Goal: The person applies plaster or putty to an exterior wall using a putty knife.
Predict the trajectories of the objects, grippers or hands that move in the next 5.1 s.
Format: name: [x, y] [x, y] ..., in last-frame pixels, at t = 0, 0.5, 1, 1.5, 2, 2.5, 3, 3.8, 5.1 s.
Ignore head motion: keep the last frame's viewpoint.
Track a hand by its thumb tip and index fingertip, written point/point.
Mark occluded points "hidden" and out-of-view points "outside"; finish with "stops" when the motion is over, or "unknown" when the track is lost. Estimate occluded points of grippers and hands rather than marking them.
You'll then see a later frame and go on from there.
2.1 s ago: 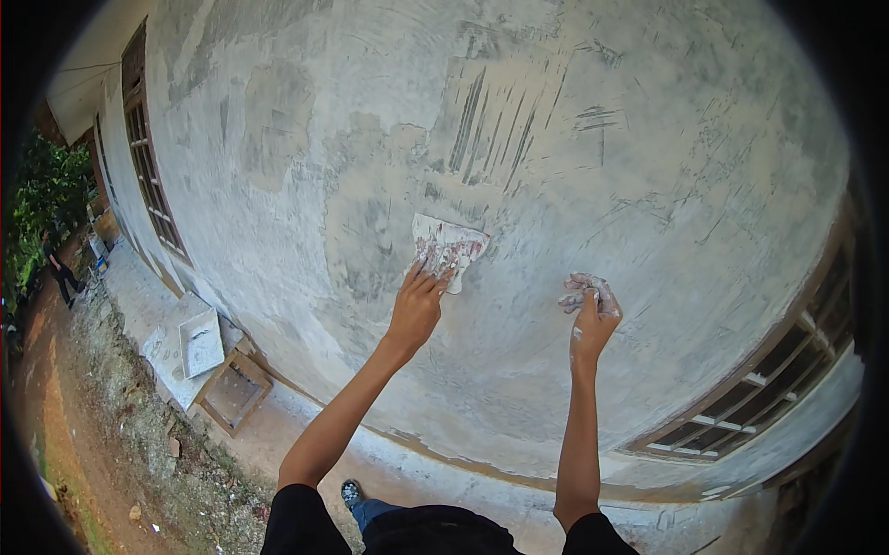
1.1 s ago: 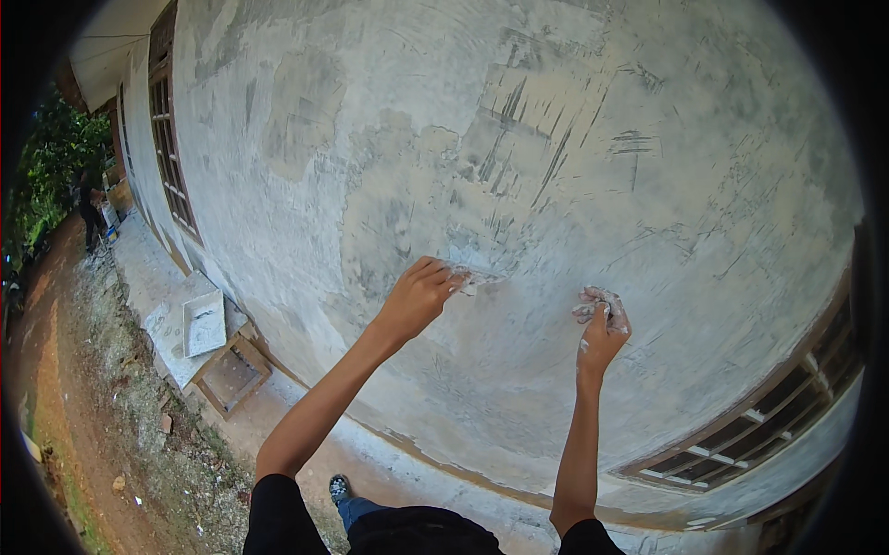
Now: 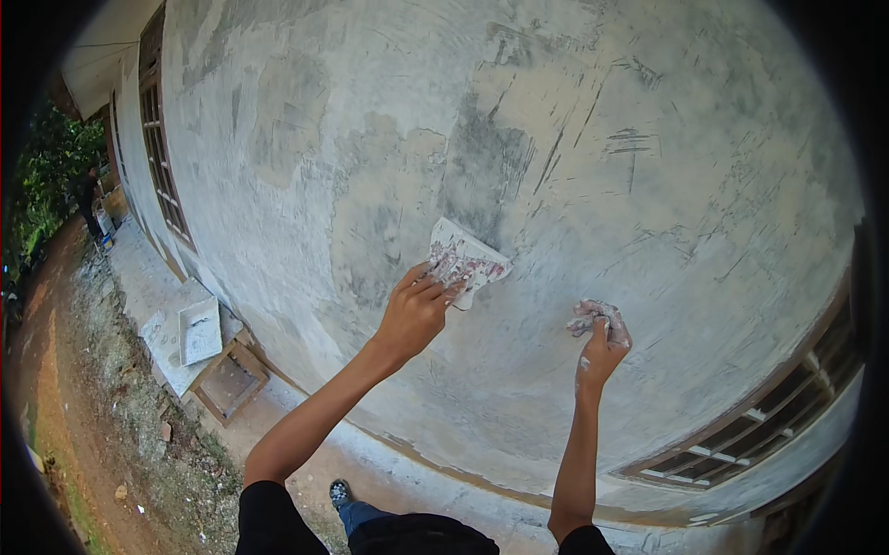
red plaster-covered putty knife: [465, 258] [500, 145] [449, 240] [507, 264] [600, 210] [492, 229] [555, 171] [489, 218] [557, 27]
left hand: [441, 293]/[463, 275] [473, 191]/[494, 173] [435, 280]/[432, 260] [464, 292]/[465, 285] [418, 262]/[430, 249] [383, 78]/[382, 53] [428, 31]/outside stops
right hand: [599, 315]/[587, 301] [587, 319]/[575, 308] [529, 323]/[520, 306] [498, 307]/[512, 295] [588, 237]/[600, 217] [486, 282]/[479, 254] [551, 222]/[550, 197] [482, 272]/[478, 247] [574, 53]/[571, 29]

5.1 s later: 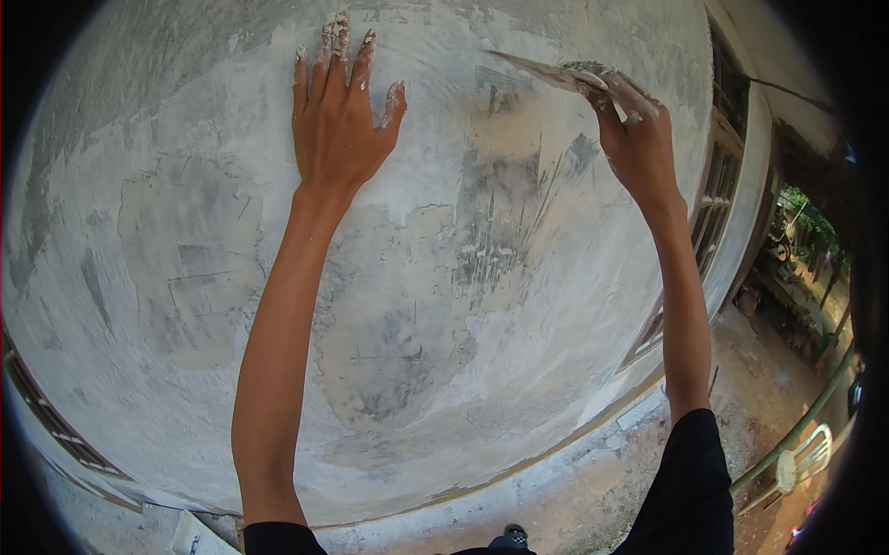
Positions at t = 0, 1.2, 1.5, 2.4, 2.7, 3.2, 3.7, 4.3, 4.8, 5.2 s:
red plaster-covered putty knife: [563, 76] [598, 103] [515, 241] [599, 85] [546, 149] [517, 255] [516, 230] [543, 197] [584, 170] [485, 306]
left hand: [397, 85]/[373, 39] [387, 83]/[367, 41] [388, 85]/[369, 43] [378, 90]/[364, 45] stops
right hand: [586, 103]/[579, 81] [600, 138]/[599, 118] [527, 292]/[520, 280] [626, 115]/[622, 89] [569, 196]/[563, 178] [556, 281]/[549, 267] [514, 284]/[515, 265] [536, 240]/[545, 215] [574, 231]/[573, 213] [500, 350]/[493, 333]

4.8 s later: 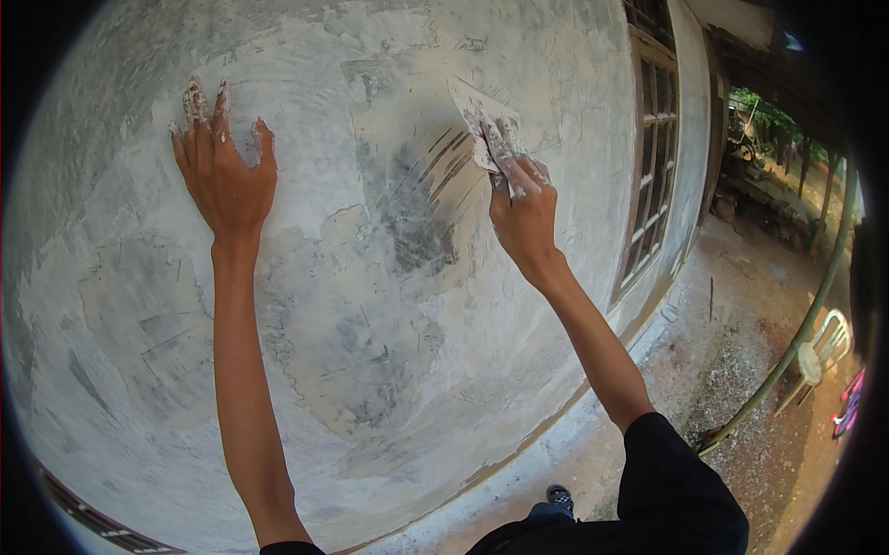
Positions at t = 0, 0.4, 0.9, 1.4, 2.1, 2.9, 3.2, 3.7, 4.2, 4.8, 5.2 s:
red plaster-covered putty knife: [488, 125] [438, 288] [444, 173] [420, 191] [461, 135] [452, 250] [495, 84] [425, 293] [463, 273] [451, 117] [439, 111]
left hand: [256, 123]/[230, 87] [253, 123]/[226, 88] [255, 132]/[228, 92] [253, 138]/[227, 95] [241, 136]/[218, 95] [252, 130]/[228, 92] [248, 126]/[228, 91] [242, 128]/[229, 91] [540, 333]/[490, 301] [447, 175]/[463, 129] [436, 159]/[449, 128]
right hand: [496, 189]/[489, 172] [466, 327]/[452, 312] [485, 169]/[468, 153] [457, 242]/[447, 231] [506, 147]/[489, 136] [493, 243]/[475, 230] [538, 100]/[530, 84] [465, 327]/[455, 314] [501, 339]/[492, 316] [535, 274]/[529, 262] [547, 250]/[536, 241]

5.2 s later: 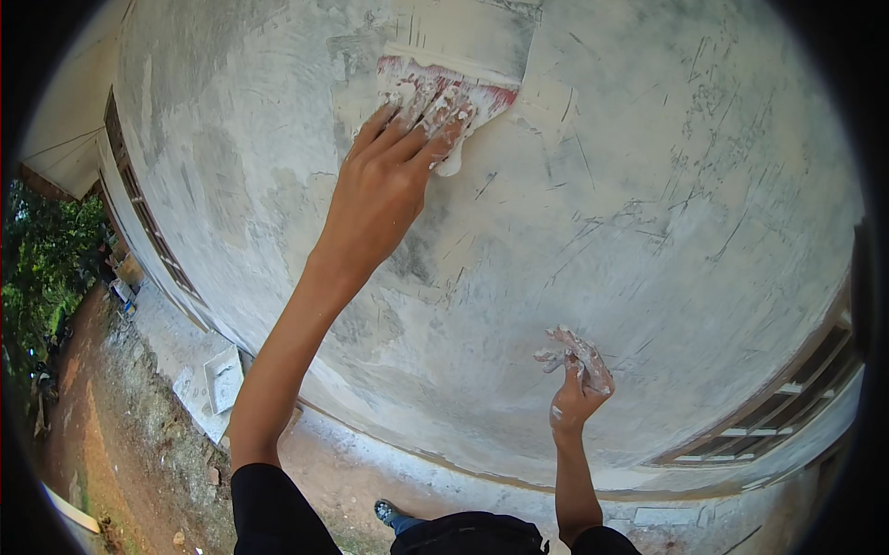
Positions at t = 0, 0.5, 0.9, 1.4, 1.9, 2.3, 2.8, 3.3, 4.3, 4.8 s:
red plaster-covered putty knife: [447, 100] [387, 198] [414, 241] [392, 135] [386, 284] [413, 266] [366, 245] [412, 250] [417, 303] [434, 307]
left hand: [412, 160]/[452, 127] [376, 270]/[396, 233] [405, 295]/[421, 266] [381, 201]/[399, 162] [377, 329]/[389, 303] [422, 316]/[427, 288] [387, 299]/[372, 265] [439, 300]/[428, 263] [385, 346]/[404, 330] [359, 360]/[374, 312]
right hand: [568, 356]/[564, 335] [588, 347]/[581, 325] [593, 349]/[582, 330] [592, 344]/[581, 324] [580, 342]/[565, 326] [553, 355]/[538, 343] [544, 362]/[529, 354] [540, 362]/[524, 355] [403, 369]/[392, 336] [423, 348]/[428, 313]

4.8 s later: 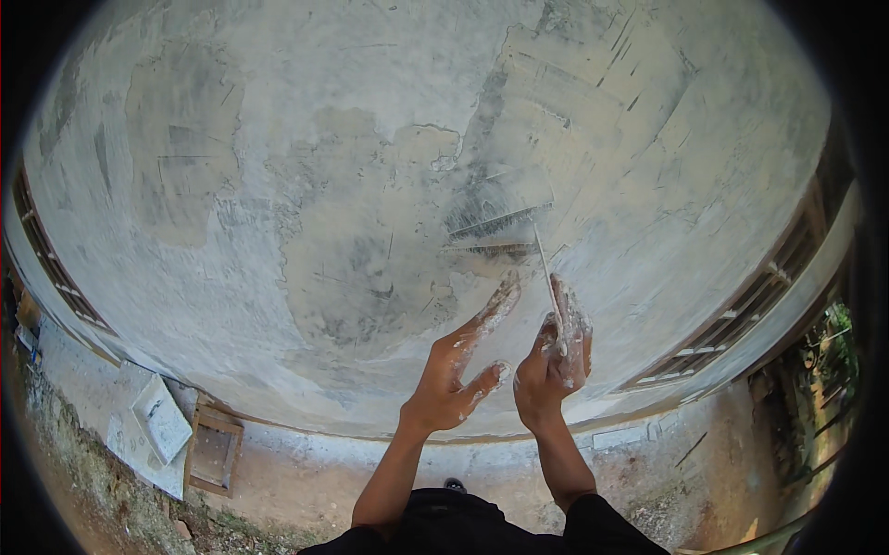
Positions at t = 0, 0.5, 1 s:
red plaster-covered putty knife: [553, 289] [485, 248] [679, 151]
left hand: [495, 363]/[492, 305] [277, 306]/[248, 296] [284, 303]/[258, 298]
right hand: [542, 330]/[554, 295] [461, 308]/[461, 281] [668, 209]/[674, 182]

